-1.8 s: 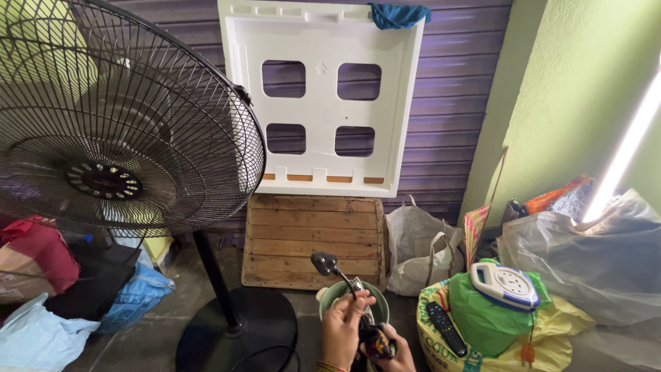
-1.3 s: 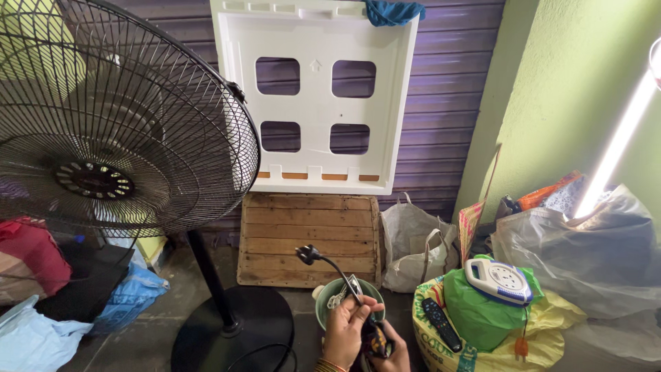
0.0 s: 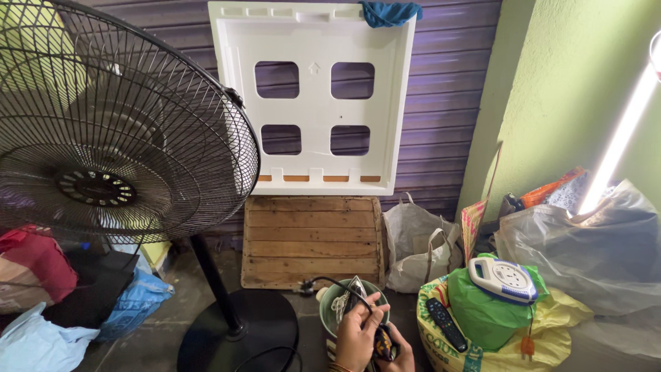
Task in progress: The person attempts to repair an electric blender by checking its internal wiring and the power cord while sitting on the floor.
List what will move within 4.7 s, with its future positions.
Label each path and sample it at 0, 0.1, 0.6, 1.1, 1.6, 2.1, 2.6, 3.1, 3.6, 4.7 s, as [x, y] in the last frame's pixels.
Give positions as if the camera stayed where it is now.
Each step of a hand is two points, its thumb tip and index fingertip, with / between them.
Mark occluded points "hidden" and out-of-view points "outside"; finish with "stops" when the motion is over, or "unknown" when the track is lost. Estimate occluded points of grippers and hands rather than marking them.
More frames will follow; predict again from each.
black power cord with plug: [347, 290] [347, 289] [346, 290] [349, 292] [340, 298] stops
left hand: [380, 308]/[380, 294] [382, 310]/[382, 299] [368, 302]/[376, 302] [373, 306]/[379, 308] [380, 311]/[381, 310] [372, 305]/[377, 306] [373, 308]/[380, 309] [375, 310]/[380, 319] [370, 308]/[378, 315] [375, 309]/[382, 312]

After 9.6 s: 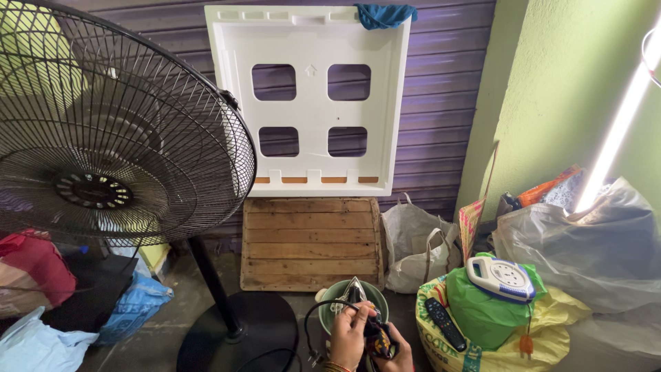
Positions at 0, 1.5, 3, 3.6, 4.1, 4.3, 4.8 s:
black power cord with plug: [327, 301] [328, 294] [323, 294] [313, 300] [303, 297] [304, 296] [299, 295]
dark floral cloth: [379, 340] [376, 344] [373, 345] [369, 348] [359, 353] stops
left hand: [366, 306]/[373, 314] [364, 303]/[373, 317] [361, 308]/[367, 322] [354, 312]/[361, 325] [343, 307]/[349, 322] [343, 309]/[349, 324] [339, 307]/[350, 317]
right hand: [367, 349]/[374, 325] [366, 352]/[373, 322] [359, 354]/[365, 332] [355, 357]/[360, 335] [345, 365]/[348, 341] [345, 362]/[348, 331] [345, 367]/[349, 339]

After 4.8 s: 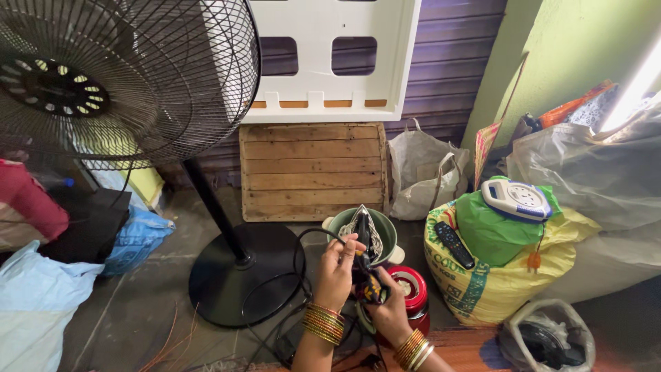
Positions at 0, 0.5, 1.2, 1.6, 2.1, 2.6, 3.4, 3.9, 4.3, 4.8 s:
black power cord with plug: [308, 230] [309, 233] [320, 229] [320, 234] [391, 216] [431, 218] [390, 262] [388, 259] stops
dark floral cloth: [370, 286] [371, 284] [380, 291] [382, 287] [451, 235] [532, 229] [425, 258] [411, 262] stops
left hand: [352, 241]/[362, 250] [355, 244]/[361, 257] [370, 239]/[378, 255] [364, 238]/[377, 246] [357, 251]/[357, 226] [399, 277]/[393, 237] [402, 265]/[386, 250] [389, 260]/[388, 259] [394, 262]/[392, 261] [380, 256]/[378, 254]
right hand: [357, 297]/[361, 271] [355, 293]/[361, 270] [365, 302]/[371, 277] [366, 293]/[373, 277] [437, 244]/[453, 229] [512, 236]/[541, 226] [425, 278]/[431, 246] [413, 284]/[417, 250] [410, 283]/[416, 249] [401, 276]/[412, 249]

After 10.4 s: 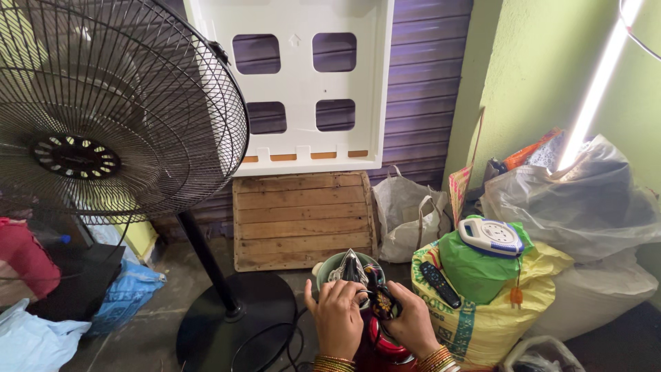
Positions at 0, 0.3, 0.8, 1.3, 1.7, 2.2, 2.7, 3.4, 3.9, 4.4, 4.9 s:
black power cord with plug: [367, 292] [368, 297] [366, 293] [367, 303] [363, 298] [361, 296] [364, 301] [365, 304] [356, 302] stops
dark floral cloth: [381, 297] [380, 298] [377, 301] [375, 304] [374, 303] [371, 306] [375, 304] [370, 310] [368, 318] [366, 314] [367, 312]
left hand: [364, 290]/[363, 290] [368, 297]/[368, 294] [359, 291]/[358, 289] [366, 300]/[364, 299] [362, 296]/[359, 297] [355, 296]/[355, 295] [362, 300]/[361, 300] [361, 303]/[359, 300] [349, 293]/[348, 295] stops
right hand: [380, 315]/[384, 285] [380, 315]/[384, 288] [377, 321]/[377, 287] [374, 322]/[375, 291] [374, 322]/[374, 291] [373, 324]/[371, 287] [374, 325]/[374, 294] [368, 323]/[372, 294] [365, 332]/[369, 298] stops

